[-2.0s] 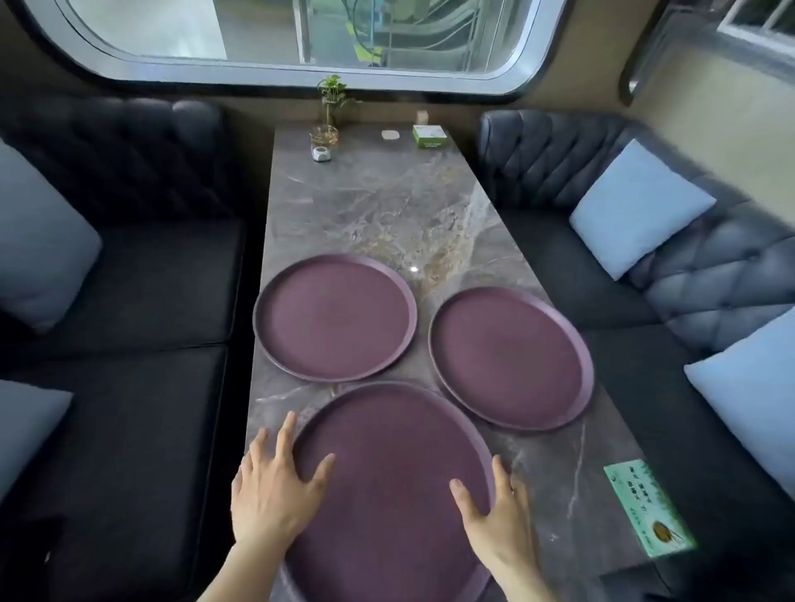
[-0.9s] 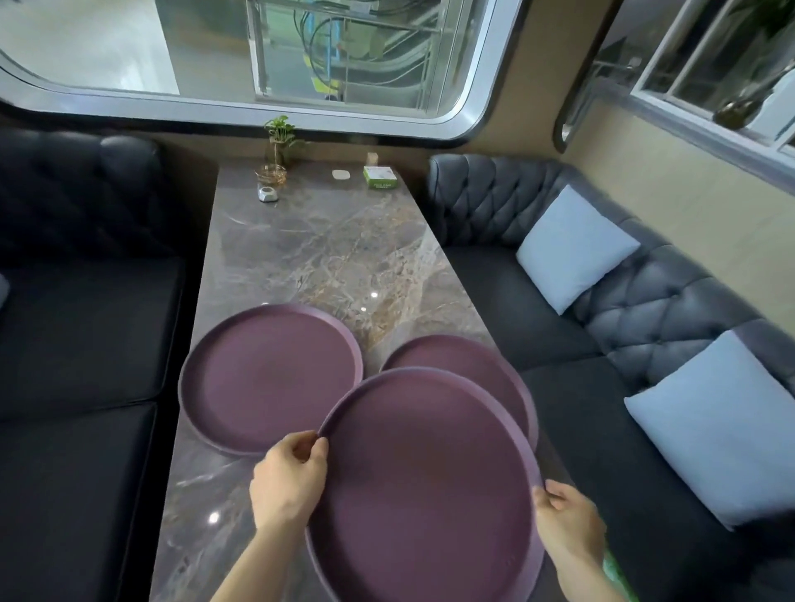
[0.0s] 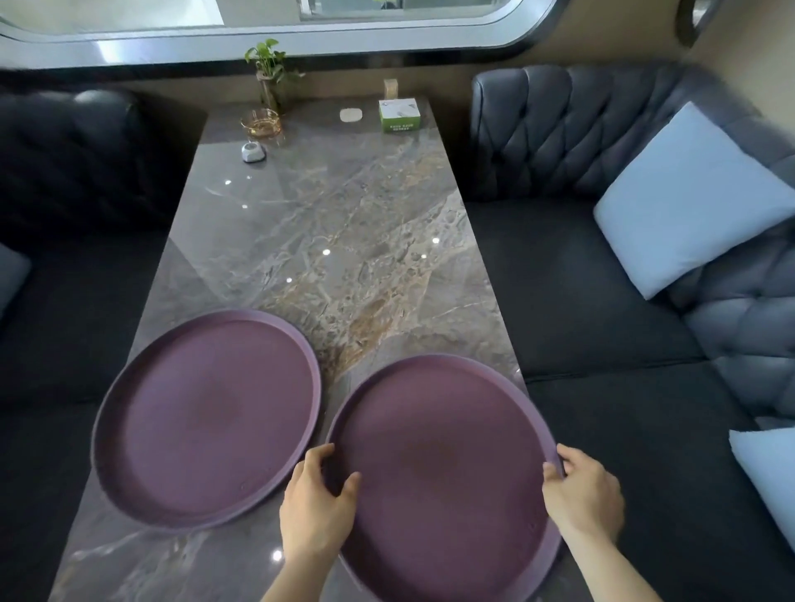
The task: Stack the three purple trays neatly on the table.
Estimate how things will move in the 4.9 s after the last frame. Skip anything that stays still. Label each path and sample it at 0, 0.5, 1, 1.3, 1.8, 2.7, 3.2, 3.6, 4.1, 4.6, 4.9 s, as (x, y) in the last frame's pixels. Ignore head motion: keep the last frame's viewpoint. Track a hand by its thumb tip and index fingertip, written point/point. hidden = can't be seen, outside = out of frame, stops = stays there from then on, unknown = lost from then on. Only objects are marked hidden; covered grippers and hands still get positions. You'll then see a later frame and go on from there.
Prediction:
round purple tray: (442, 484) (438, 501) (406, 535) (344, 513) (344, 513) hidden hidden hidden hidden hidden hidden
round purple tray: (207, 420) (207, 420) (207, 420) (207, 420) (193, 431) (414, 531) (417, 538) stops
left hand: (359, 478)/(334, 448) (313, 502)/(321, 466) (248, 508)/(246, 510) (83, 469)/(72, 469) (89, 455)/(72, 445) (291, 532)/(291, 494) (291, 518)/(296, 497) (289, 509)/(294, 502) (293, 507)/(296, 502) (292, 506)/(293, 497) (303, 511)/(296, 510)
right hand: (550, 463)/(562, 446) (563, 492)/(557, 468) (493, 466)/(502, 465) (331, 400)/(333, 397) (262, 389)/(317, 371) (535, 543)/(546, 556) (538, 540)/(547, 526) (539, 542)/(545, 532) (536, 540)/(542, 537) (536, 541)/(547, 530) (537, 540)/(540, 528)

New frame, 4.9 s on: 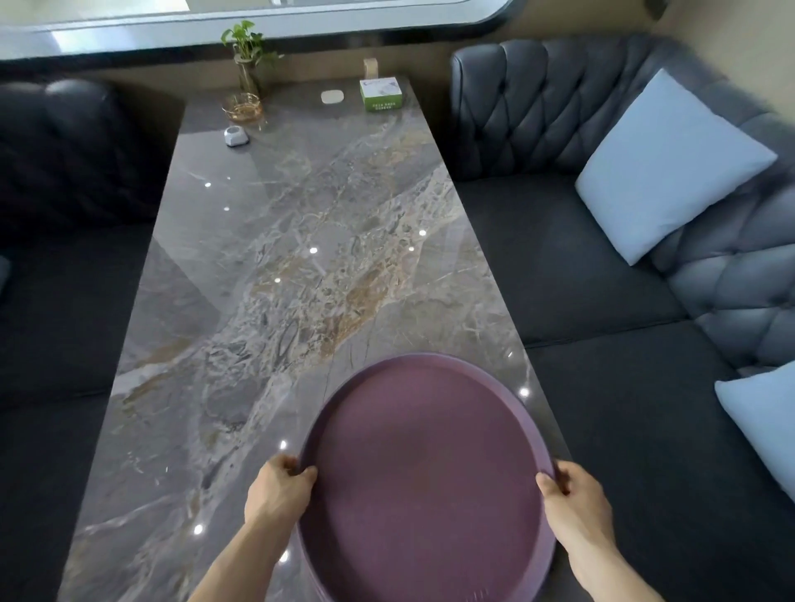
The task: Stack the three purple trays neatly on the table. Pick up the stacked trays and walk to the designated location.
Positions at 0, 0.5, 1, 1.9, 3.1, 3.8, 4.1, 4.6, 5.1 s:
round purple tray: hidden (366, 589) outside hidden hidden hidden hidden hidden hidden
round purple tray: (426, 488) (354, 392) (6, 289) hidden hidden hidden hidden hidden hidden
round purple tray: hidden (369, 580) outside outside hidden hidden hidden hidden hidden
left hand: (313, 468)/(305, 470) (177, 372)/(165, 377) outside unknown
right hand: (541, 476)/(543, 466) (508, 314)/(507, 309) outside unknown

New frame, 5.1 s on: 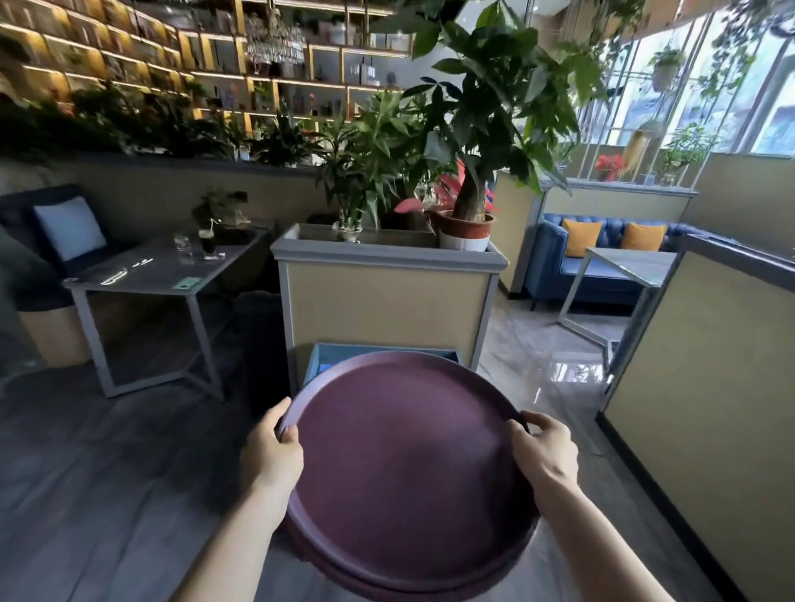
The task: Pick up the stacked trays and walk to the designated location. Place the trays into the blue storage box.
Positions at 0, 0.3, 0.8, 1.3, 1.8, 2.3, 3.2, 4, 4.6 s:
round purple tray: (407, 472) (388, 384) (392, 388) (397, 401) stops
left hand: (286, 427)/(285, 397) (304, 352)/(303, 335) (329, 377)/(327, 379) (343, 396)/(338, 399) (342, 390)/(337, 391) stops
right hand: (510, 423)/(515, 411) (464, 352)/(472, 347) (452, 377)/(458, 373) (450, 394)/(450, 388) (446, 386)/(442, 378) (447, 380)/(444, 384) (445, 387)/(444, 382) stops

